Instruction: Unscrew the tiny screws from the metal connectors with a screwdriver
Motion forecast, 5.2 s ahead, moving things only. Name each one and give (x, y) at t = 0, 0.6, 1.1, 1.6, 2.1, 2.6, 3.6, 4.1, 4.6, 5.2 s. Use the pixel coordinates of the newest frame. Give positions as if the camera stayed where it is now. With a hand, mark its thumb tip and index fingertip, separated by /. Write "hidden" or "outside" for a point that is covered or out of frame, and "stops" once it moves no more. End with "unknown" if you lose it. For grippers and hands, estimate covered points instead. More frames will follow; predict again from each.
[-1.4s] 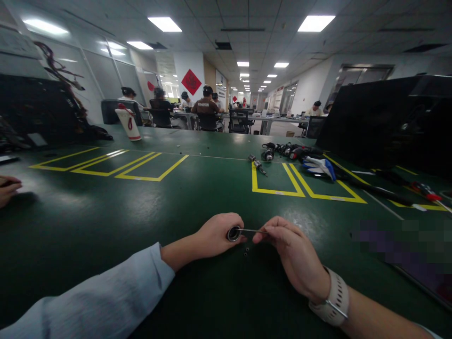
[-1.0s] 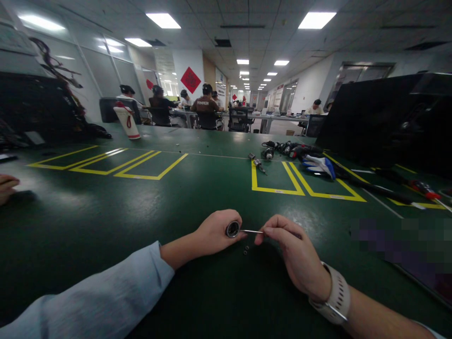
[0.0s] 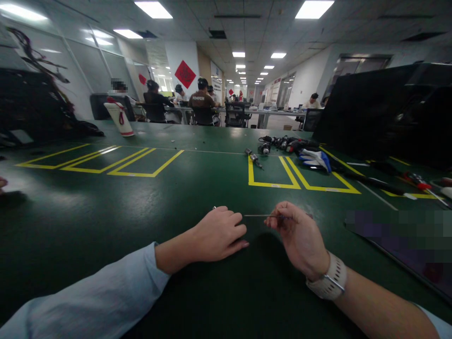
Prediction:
purple-handled screwdriver: (273, 216) (279, 213) (278, 228) (280, 229) (269, 224) (258, 232) (257, 235) (256, 242) stops
cylindrical metal connector: (230, 221) (230, 216) (231, 214) (229, 211) (233, 209) (235, 211) stops
left hand: (246, 245)/(239, 238) (237, 219)/(236, 221) (235, 221)/(241, 213) (232, 216)/(240, 205) (234, 219)/(240, 198) (234, 217)/(240, 201) (235, 213)/(241, 204) stops
right hand: (279, 208)/(280, 214) (282, 199)/(277, 210) (260, 211)/(262, 232) (258, 215)/(262, 239) (256, 220)/(254, 225) (248, 235)/(241, 229) (247, 234)/(238, 232) (248, 242)/(236, 236) stops

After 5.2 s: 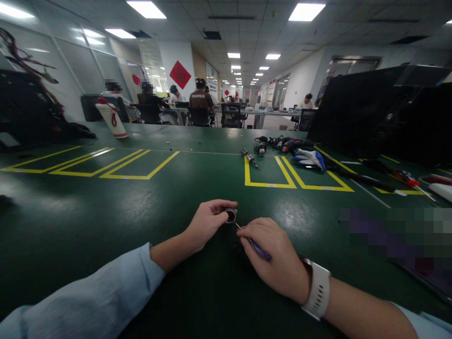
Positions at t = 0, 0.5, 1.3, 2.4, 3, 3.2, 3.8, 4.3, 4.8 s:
purple-handled screwdriver: (253, 243) (253, 241) (256, 238) (273, 232) stops
right hand: (246, 242)/(234, 239) (244, 239)/(233, 237) (247, 239)/(240, 241) (255, 219)/(261, 244) (262, 214)/(264, 236) stops

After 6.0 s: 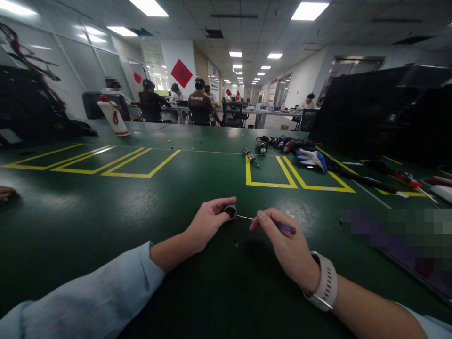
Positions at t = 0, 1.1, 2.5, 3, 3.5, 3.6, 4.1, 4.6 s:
purple-handled screwdriver: (268, 224) (257, 245) (265, 235) (272, 233) (232, 253) (237, 240) (272, 227) (270, 230)
cylindrical metal connector: (230, 212) (233, 216) (234, 216) (233, 215) (220, 201) (221, 202) (223, 205) (225, 207)
left hand: (234, 216)/(237, 199) (236, 217)/(240, 204) (236, 220)/(241, 204) (236, 218)/(240, 203) (222, 201)/(223, 192) (223, 202)/(224, 192) (226, 206)/(227, 194) (229, 209)/(231, 195)
right hand: (260, 213)/(253, 228) (245, 239)/(240, 242) (251, 228)/(248, 239) (254, 224)/(256, 242) (230, 278)/(231, 270) (235, 257)/(233, 254) (254, 214)/(255, 239) (251, 218)/(257, 245)

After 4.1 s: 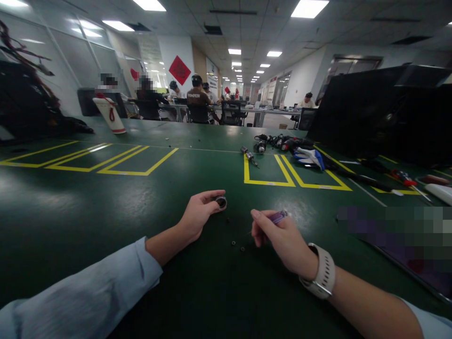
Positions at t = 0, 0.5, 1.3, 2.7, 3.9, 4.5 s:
purple-handled screwdriver: (270, 224) (268, 227) (259, 227) (257, 231) (268, 222) (260, 225)
cylindrical metal connector: (221, 202) (223, 205) (231, 211) (230, 213) (223, 201) (230, 208)
tiny ring-shaped screw: (233, 243) (233, 243) hidden hidden (248, 248) hidden
left hand: (224, 204)/(225, 191) (227, 207)/(229, 193) (234, 214)/(233, 202) (232, 214)/(236, 203) (224, 203)/(225, 192) (231, 213)/(234, 197)
right hand: (252, 211)/(253, 236) (249, 215)/(255, 242) (247, 223)/(241, 229) (244, 229)/(236, 233) (254, 207)/(260, 231) (248, 221)/(243, 232)

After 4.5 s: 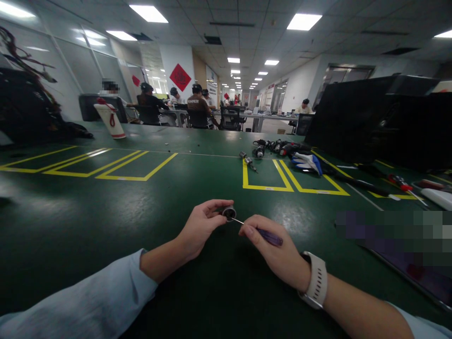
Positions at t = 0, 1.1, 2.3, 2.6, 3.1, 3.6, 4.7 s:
purple-handled screwdriver: (258, 232) (251, 249) (252, 249) (250, 251) (250, 251) (254, 254) (244, 249)
cylindrical metal connector: (229, 214) (227, 218) (227, 216) (227, 217) (228, 218) (224, 212) (214, 199)
left hand: (230, 219)/(233, 203) (229, 220)/(231, 209) (230, 218)/(230, 211) (229, 218)/(230, 210) (230, 220)/(232, 210) (227, 213)/(225, 206) (214, 203)/(212, 191)
right hand: (246, 228)/(241, 239) (238, 247)/(232, 250) (238, 247)/(231, 250) (237, 247)/(231, 249) (238, 248)/(231, 249) (241, 251)/(233, 252) (246, 257)/(232, 256)

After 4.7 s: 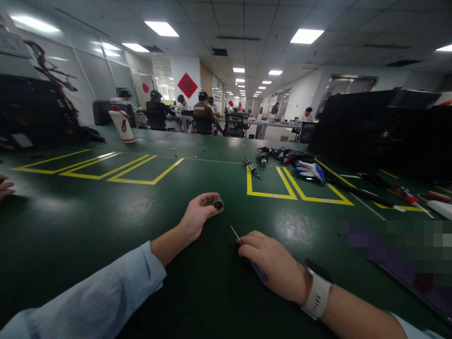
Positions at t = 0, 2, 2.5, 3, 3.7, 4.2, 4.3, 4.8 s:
purple-handled screwdriver: (249, 254) (279, 183) (272, 186) (260, 180) (253, 181) (237, 198) (234, 203) (237, 218)
cylindrical metal connector: (218, 204) hidden hidden hidden (280, 188) stops
cylindrical metal connector: (254, 171) (254, 171) (254, 171) (254, 171) (248, 169) (225, 188) (221, 197) (217, 206)
right hand: (251, 262)/(237, 261) (275, 184)/(276, 180) (273, 188)/(271, 184) (262, 181)/(260, 176) (253, 179)/(255, 177) (240, 197)/(236, 196) (235, 203)/(230, 202) (231, 225)/(229, 220)

